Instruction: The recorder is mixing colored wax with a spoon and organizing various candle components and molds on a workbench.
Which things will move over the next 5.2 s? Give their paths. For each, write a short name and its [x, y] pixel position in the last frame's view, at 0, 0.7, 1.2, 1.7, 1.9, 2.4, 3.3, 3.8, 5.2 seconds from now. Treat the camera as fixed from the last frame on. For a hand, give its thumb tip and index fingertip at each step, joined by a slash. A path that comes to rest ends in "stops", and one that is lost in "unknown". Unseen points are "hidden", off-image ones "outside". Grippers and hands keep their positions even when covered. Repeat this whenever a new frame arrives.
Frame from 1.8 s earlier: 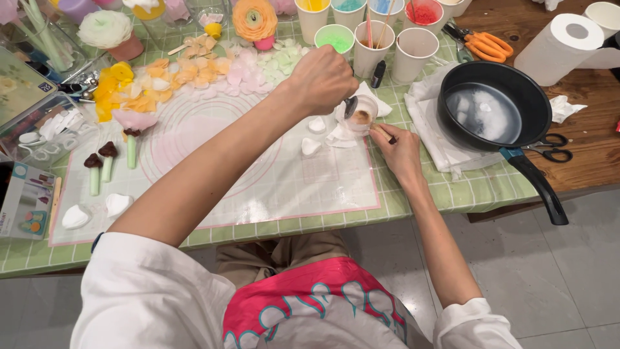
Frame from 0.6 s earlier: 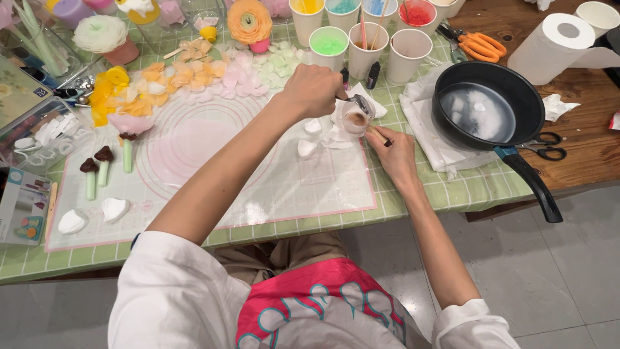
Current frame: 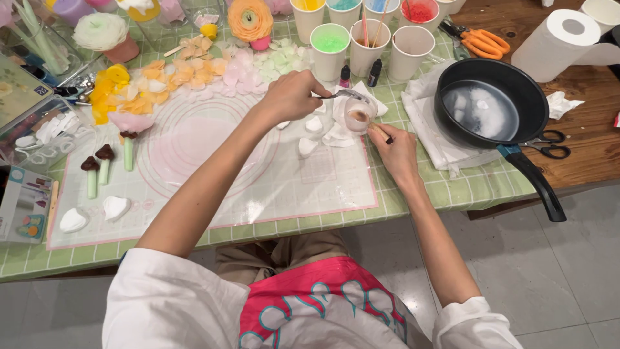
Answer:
metal spoon: [335, 95] [344, 112] [354, 101] [361, 117] [349, 129] [346, 120] [391, 144] [406, 152] [505, 22]
black saucepan: [491, 104] [491, 104] [491, 104] [491, 104] [491, 104] [491, 104] [491, 104] [488, 105] [581, 30]
left hand: [316, 104]/[330, 94] [327, 115]/[334, 113] [329, 110]/[338, 111] [337, 140]/[341, 133] [324, 150]/[328, 141] [340, 123]/[344, 114] [364, 158]/[375, 155] [381, 163]/[382, 159] outside
right hand: [370, 132]/[374, 125] [370, 130]/[375, 123] [368, 130]/[377, 121] [383, 142]/[397, 118] [379, 137]/[390, 118] [383, 134]/[388, 121] [486, 159]/[490, 148] [540, 178]/[512, 180] [588, 103]/[579, 115]

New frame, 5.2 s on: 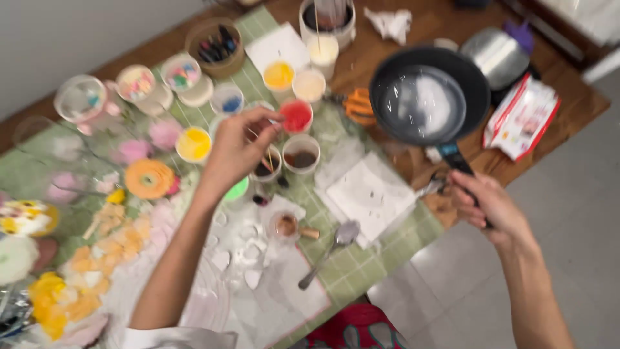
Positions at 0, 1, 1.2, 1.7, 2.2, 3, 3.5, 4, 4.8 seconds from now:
black saucepan: [429, 96] outside outside [411, 1] [379, 18] [362, 44] [359, 54] [342, 65] [342, 65]
clear plastic pitcher: [329, 12] outside outside [341, 2] [278, 17] [289, 71] [299, 92] [287, 77] [287, 77]
left hand: [276, 130]/[281, 119] [341, 25]/[328, 32] [346, 29]/[340, 37] [345, 34]/[341, 37] [280, 47]/[277, 50] [286, 104]/[281, 109] [287, 128]/[282, 127] [242, 146]/[236, 138] outside
right hand: [458, 174]/[456, 188] [467, 46]/[471, 57] [458, 49]/[459, 56] [450, 52]/[451, 59] [424, 64]/[427, 72] [409, 81]/[411, 89] [407, 86]/[403, 97] [452, 90]/[455, 82] [356, 282]/[351, 280]

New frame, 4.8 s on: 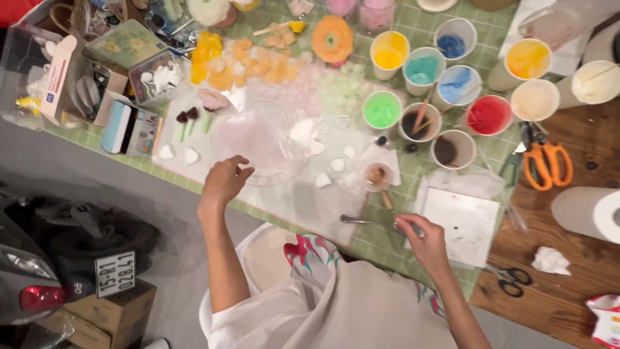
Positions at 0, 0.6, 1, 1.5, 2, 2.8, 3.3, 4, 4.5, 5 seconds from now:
small box with blue lid: [130, 131] [130, 131] [130, 131] [130, 131] [130, 131] [130, 144] [141, 142] [143, 139] [120, 152] [120, 152]
small clear lidded box of white cutters: [160, 80] [160, 80] [160, 80] [160, 80] [160, 80] [160, 80] [160, 80] [160, 80] [160, 80] [165, 97]
left hand: [251, 169]/[245, 162] [195, 153]/[194, 144] [207, 155]/[206, 148] [95, 77]/[90, 69] [185, 124]/[167, 98] [128, 151]/[121, 143] [183, 156]/[153, 135] [182, 153]/[152, 133] [220, 142]/[206, 123] [210, 128]/[199, 112]
right hand: [401, 222]/[399, 217] [296, 199]/[296, 205] [281, 200]/[283, 203] [296, 197]/[298, 200] [294, 195]/[296, 198] [280, 192]/[285, 194] [225, 196]/[232, 184] [221, 194]/[238, 174] [227, 190]/[244, 170] [228, 188]/[220, 187]

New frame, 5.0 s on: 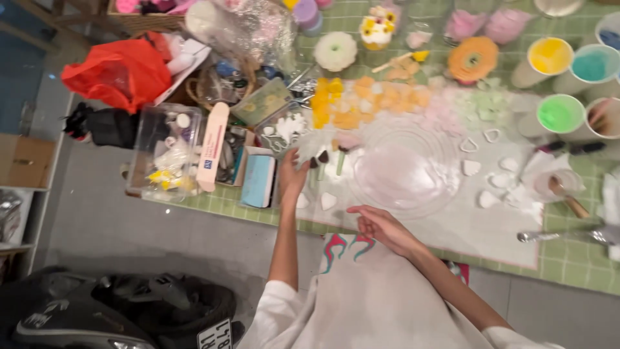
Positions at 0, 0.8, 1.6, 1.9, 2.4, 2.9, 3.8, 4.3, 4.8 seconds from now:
small clear lidded box of white cutters: [287, 130] [289, 128] [280, 116] [280, 116] [280, 116] [280, 116] [290, 161] [292, 154] [287, 175]
crumpled clear plastic wrap: [257, 31] [257, 31] [237, 1] [250, 39] [257, 52] [277, 64] stops
left hand: [309, 163]/[297, 149] [308, 152]/[299, 133] [263, 44]/[237, 12] [274, 64]/[245, 42] [274, 76]/[276, 71] [285, 123]/[278, 126] [309, 166]/[303, 160] [304, 156]/[300, 153] [312, 197]/[309, 181]
right hand: [361, 211]/[347, 214] [365, 206]/[351, 212] [374, 202]/[360, 207] [378, 208]/[363, 211] [379, 214]/[364, 217] [383, 215]/[368, 218] [389, 237]/[375, 242] [393, 239]/[382, 245] [359, 232]/[348, 231]

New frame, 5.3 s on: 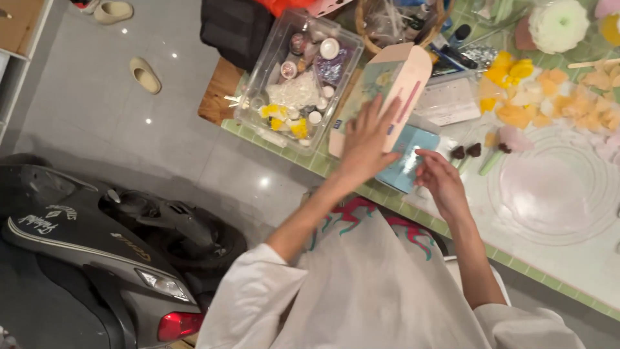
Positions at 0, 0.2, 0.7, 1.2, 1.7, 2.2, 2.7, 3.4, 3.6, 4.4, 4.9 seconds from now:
pink floral cardboard box: [380, 102] [377, 99] [386, 95] [383, 91] [381, 88] [379, 83] [378, 83] [381, 88] [399, 92] [392, 120] [393, 119]
white leaf-shaped mold: hidden hidden hidden [382, 97] [415, 82] [451, 64] [434, 72] [392, 94] hidden hidden hidden
red-orange bag: [286, 5] [286, 5] [286, 5] [286, 5] [286, 5] [286, 5] [286, 5] [286, 5] [286, 5] outside outside
left hand: [397, 156]/[395, 100] [391, 147]/[401, 100] [374, 129]/[379, 81] [359, 113]/[360, 65] [361, 115]/[363, 70] [357, 109]/[357, 61] [357, 111]/[358, 64] [373, 118]/[370, 66] [401, 148]/[411, 98] [351, 42]/[346, 29] outside
right hand: [429, 160]/[416, 153] [424, 162]/[414, 157] [417, 163]/[411, 157] [395, 131]/[404, 113] [361, 112]/[375, 89] [464, 81]/[465, 68] [447, 87]/[447, 75] [411, 118]/[415, 99] [440, 125]/[440, 114] [407, 145]/[424, 121] [408, 144]/[424, 122]

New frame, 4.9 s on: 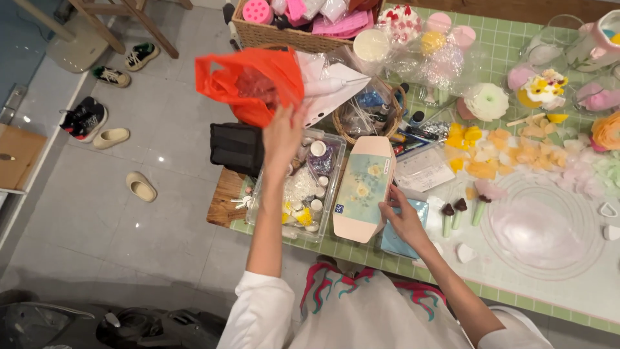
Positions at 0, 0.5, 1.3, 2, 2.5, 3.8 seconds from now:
small box with blue lid: [404, 229] [404, 229] [404, 229] [404, 207] [387, 203] [375, 221]
red-orange bag: [252, 85] [280, 106] [272, 95] [272, 95] [272, 95] hidden
left hand: [302, 108]/[291, 105] [351, 159]/[332, 134] [378, 177]/[381, 157] [415, 235]/[407, 187] [377, 215]/[365, 196] [438, 210]/[431, 208]
right hand: [382, 207]/[391, 186] [379, 211]/[387, 189] [383, 217]/[391, 198] [477, 235]/[474, 225] [526, 228]/[517, 221] [548, 244]/[540, 236]

